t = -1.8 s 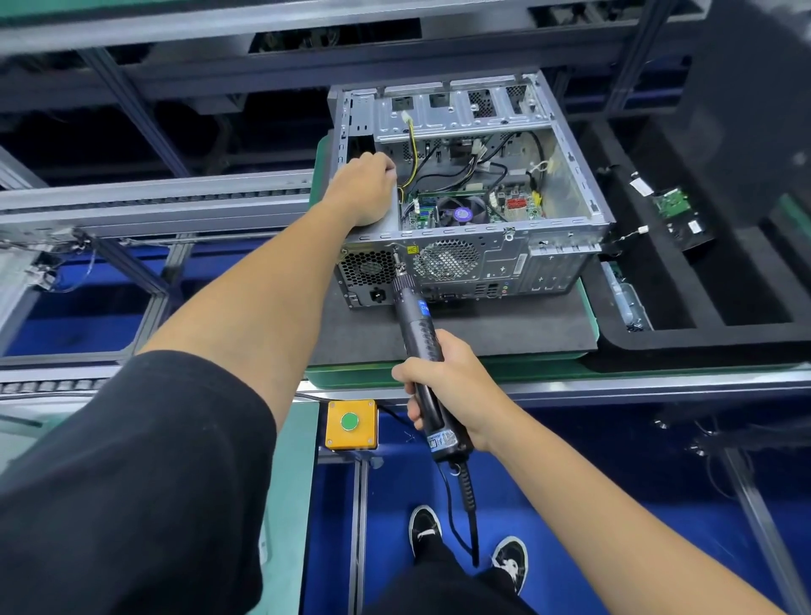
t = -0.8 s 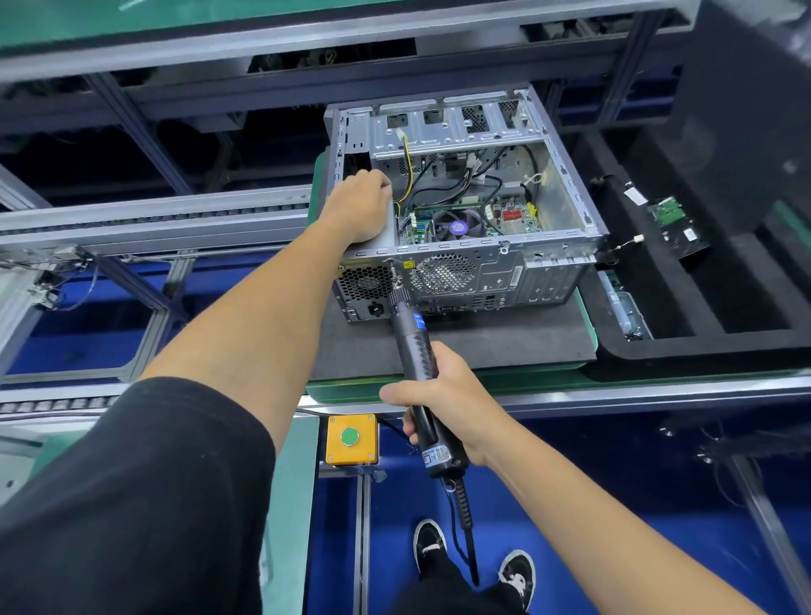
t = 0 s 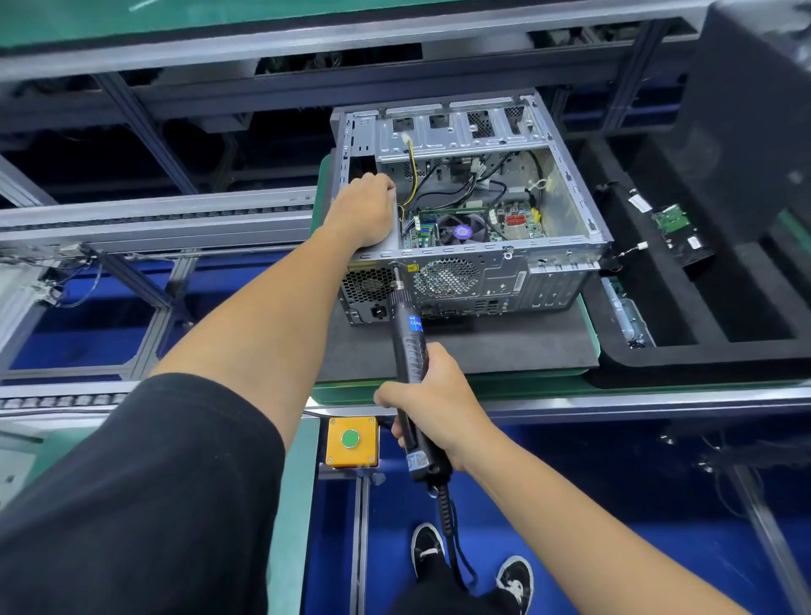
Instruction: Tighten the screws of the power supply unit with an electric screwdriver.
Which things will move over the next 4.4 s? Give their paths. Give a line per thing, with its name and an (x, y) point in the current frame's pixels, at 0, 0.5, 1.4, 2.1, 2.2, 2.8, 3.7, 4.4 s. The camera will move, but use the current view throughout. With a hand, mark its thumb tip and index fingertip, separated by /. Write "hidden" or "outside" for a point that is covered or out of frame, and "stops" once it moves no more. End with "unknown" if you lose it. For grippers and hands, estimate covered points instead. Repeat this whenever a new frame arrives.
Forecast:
right hand: (377, 396)/(402, 371) (385, 390)/(404, 371) (382, 394)/(406, 372) (388, 382)/(400, 372) (388, 384)/(397, 365) (378, 398)/(390, 376) (388, 396)/(383, 354) (407, 433)/(379, 344)

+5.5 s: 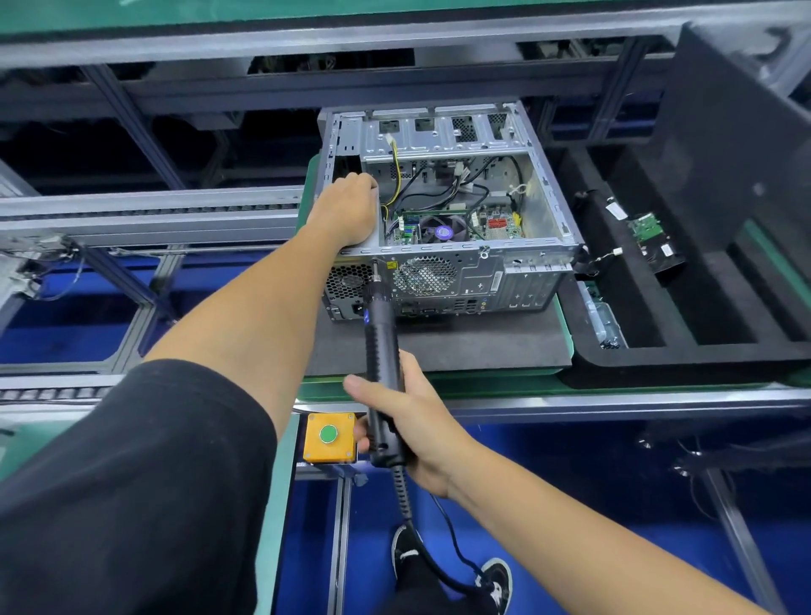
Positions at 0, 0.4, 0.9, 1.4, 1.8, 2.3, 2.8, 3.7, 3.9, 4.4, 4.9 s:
black electric screwdriver: (383, 368) (380, 366) (389, 368) (384, 369) (388, 371) (393, 368) (388, 370) (389, 372) (391, 371) (400, 373) (407, 368)
left hand: (372, 183)/(368, 183) (372, 183)/(369, 185) (371, 185)/(370, 185) (371, 183)/(370, 183) (372, 184)/(370, 184) (371, 184)/(370, 181) (371, 183)/(371, 182) (369, 212)/(351, 223) (370, 244)/(361, 260) (367, 265)/(360, 273) (384, 267)/(386, 272)
right hand: (338, 386)/(355, 366) (366, 349)/(367, 362) (348, 366)/(371, 361) (348, 381)/(367, 368) (353, 384)/(372, 371) (358, 381)/(376, 370) (350, 382)/(372, 371) (350, 385)/(367, 369) (352, 384)/(373, 372) (363, 389)/(380, 369) (370, 385)/(386, 358)

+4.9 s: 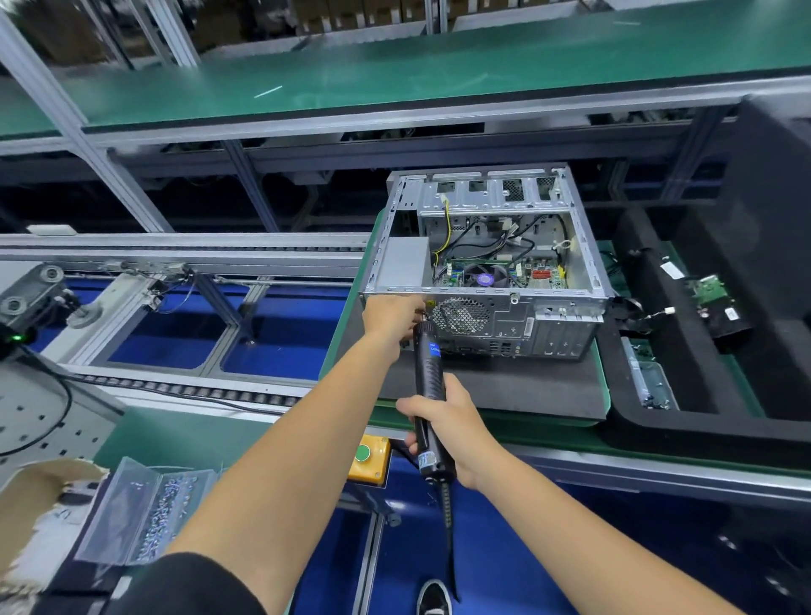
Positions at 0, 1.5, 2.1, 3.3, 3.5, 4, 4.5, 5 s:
black electric screwdriver: (430, 393) (499, 173) (744, 198) (710, 324) (715, 324) (716, 327) (714, 325) (708, 326)
left hand: (423, 305)/(424, 309) (480, 137)/(484, 128) (701, 189)/(703, 185) (645, 343)/(641, 347) (639, 335)/(634, 335) (626, 332)/(625, 333) (638, 337)/(632, 332) (678, 256)/(684, 260)
right hand: (394, 403)/(413, 383) (469, 174)/(483, 172) (715, 201)/(718, 200) (690, 331)/(696, 324) (697, 331)/(700, 329) (699, 333)/(700, 323) (699, 332)/(695, 322) (693, 334)/(691, 324)

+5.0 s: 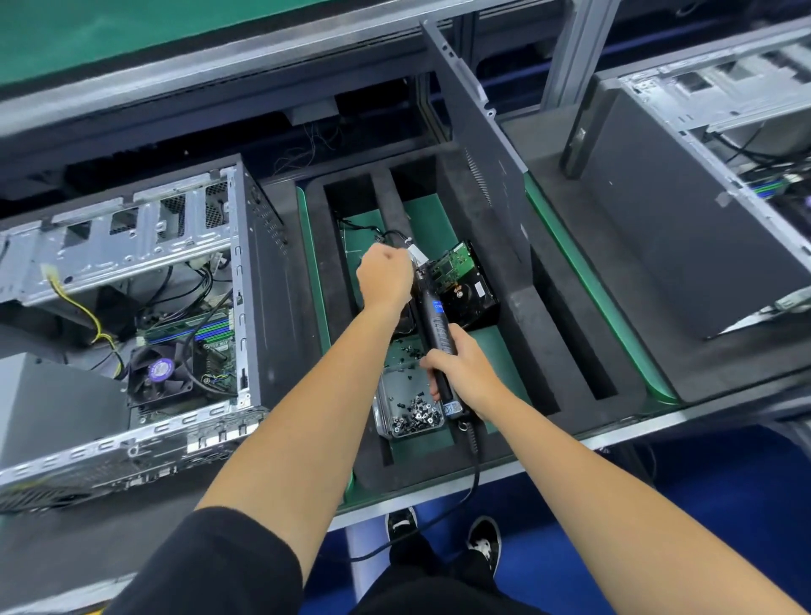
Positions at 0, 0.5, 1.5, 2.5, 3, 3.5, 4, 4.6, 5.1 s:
black electric screwdriver: (437, 340) (437, 342) (435, 343) (443, 340) (442, 340) (442, 341) (442, 341) (439, 343) (424, 319)
left hand: (397, 257)/(399, 266) (418, 266)/(402, 256) (403, 275)/(401, 280) (406, 370)/(409, 366) (420, 389)/(423, 390) (410, 380)/(420, 384) (409, 361)/(412, 364) (396, 312)/(409, 317) (371, 241)/(383, 239)
right hand: (422, 359)/(425, 338) (420, 360)/(427, 345) (419, 363)/(424, 347) (426, 355)/(434, 348) (426, 356)/(434, 349) (426, 356)/(434, 348) (425, 356)/(433, 348) (424, 357)/(428, 347) (405, 343)/(405, 317)

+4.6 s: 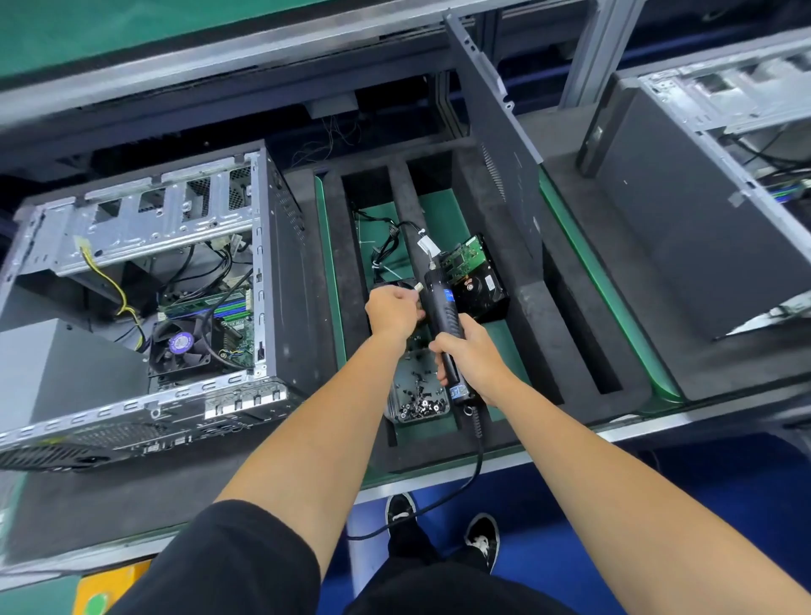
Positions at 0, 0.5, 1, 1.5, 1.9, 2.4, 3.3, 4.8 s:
black electric screwdriver: (447, 331) (435, 304) (311, 322) (72, 474) outside outside outside outside
left hand: (407, 301)/(419, 305) (386, 228)/(398, 227) (227, 184)/(239, 190) (8, 313)/(7, 336) outside outside (16, 366)/(12, 376) (18, 364)/(28, 331)
right hand: (433, 344)/(437, 335) (415, 326)/(416, 303) (286, 349)/(289, 319) (51, 506)/(55, 476) outside/(1, 582) outside outside outside

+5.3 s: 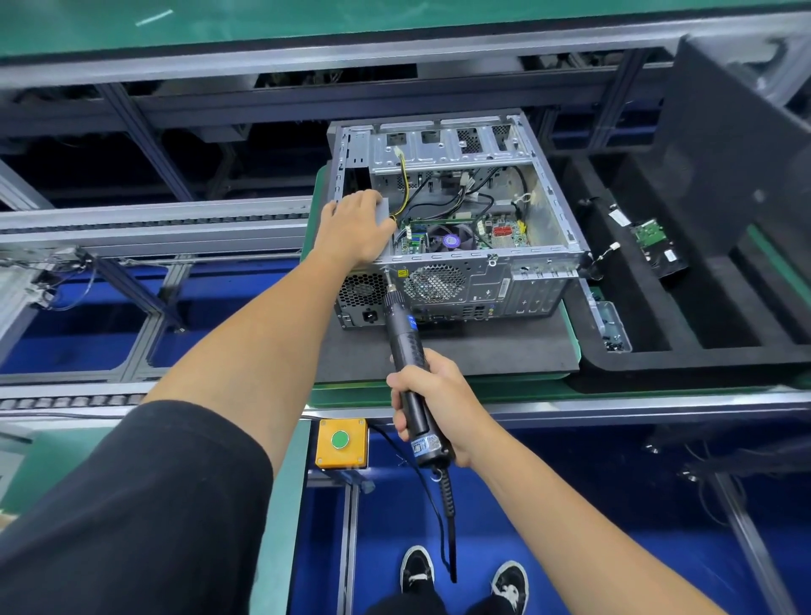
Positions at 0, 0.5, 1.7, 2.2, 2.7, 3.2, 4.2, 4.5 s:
black electric screwdriver: (411, 373) (406, 376) (393, 376) (400, 376) (397, 376) (389, 377) stops
right hand: (386, 382)/(393, 371) (371, 386)/(392, 374) (383, 379)/(385, 367) (367, 386)/(377, 368) (360, 389)/(381, 377) (404, 420)/(386, 376) (354, 362)/(372, 375) (373, 355)/(373, 371)

